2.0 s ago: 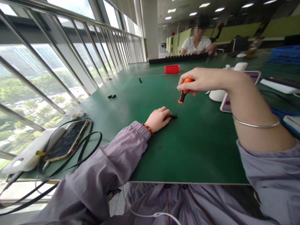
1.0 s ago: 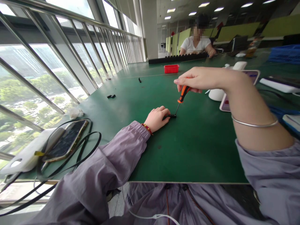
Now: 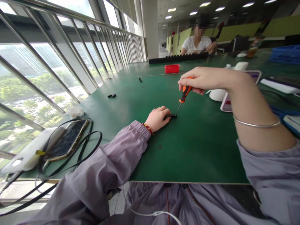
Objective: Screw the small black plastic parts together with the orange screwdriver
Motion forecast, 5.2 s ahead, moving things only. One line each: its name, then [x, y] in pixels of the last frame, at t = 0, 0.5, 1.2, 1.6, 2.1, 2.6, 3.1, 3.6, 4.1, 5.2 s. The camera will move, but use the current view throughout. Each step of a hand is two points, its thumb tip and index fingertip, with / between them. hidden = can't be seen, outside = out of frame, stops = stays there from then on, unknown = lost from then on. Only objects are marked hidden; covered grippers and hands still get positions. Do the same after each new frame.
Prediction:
right hand: [177, 86]/[183, 93] [177, 91]/[182, 93] [176, 87]/[184, 94] [175, 87]/[183, 94] [178, 88]/[182, 90] [178, 91]/[178, 89] [176, 90]/[180, 92] [177, 85]/[185, 91] [178, 87]/[183, 93] [177, 87]/[181, 91]

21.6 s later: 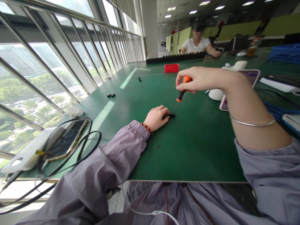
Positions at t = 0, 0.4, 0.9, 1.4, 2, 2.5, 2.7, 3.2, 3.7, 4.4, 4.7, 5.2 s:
orange and black screwdriver: [181, 93] [182, 93] [182, 94] [181, 93] [176, 95] [177, 94] [177, 94] [173, 94] [174, 93] [174, 92] [173, 93] [172, 94]
right hand: [176, 90]/[179, 91] [176, 89]/[181, 90] [175, 87]/[181, 92] [178, 92]/[177, 89] [171, 94]/[174, 94] [172, 93]/[175, 94] [171, 94]/[175, 94] [169, 90]/[170, 88] [169, 88]/[173, 87] [167, 82]/[174, 88] [168, 86]/[171, 88] [163, 88]/[171, 91]

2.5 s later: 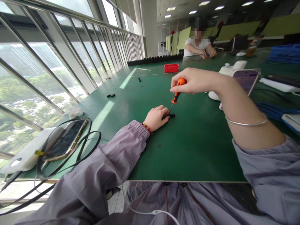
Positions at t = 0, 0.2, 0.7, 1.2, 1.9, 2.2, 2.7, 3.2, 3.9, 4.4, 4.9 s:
right hand: [171, 93]/[175, 94] [170, 94]/[175, 94] [168, 90]/[169, 88] [168, 88]/[172, 87] [166, 82]/[173, 88] [167, 86]/[170, 88] [162, 88]/[170, 91] [162, 83]/[171, 91] [168, 88]/[169, 88] [168, 88]/[171, 89] [164, 87]/[171, 92]

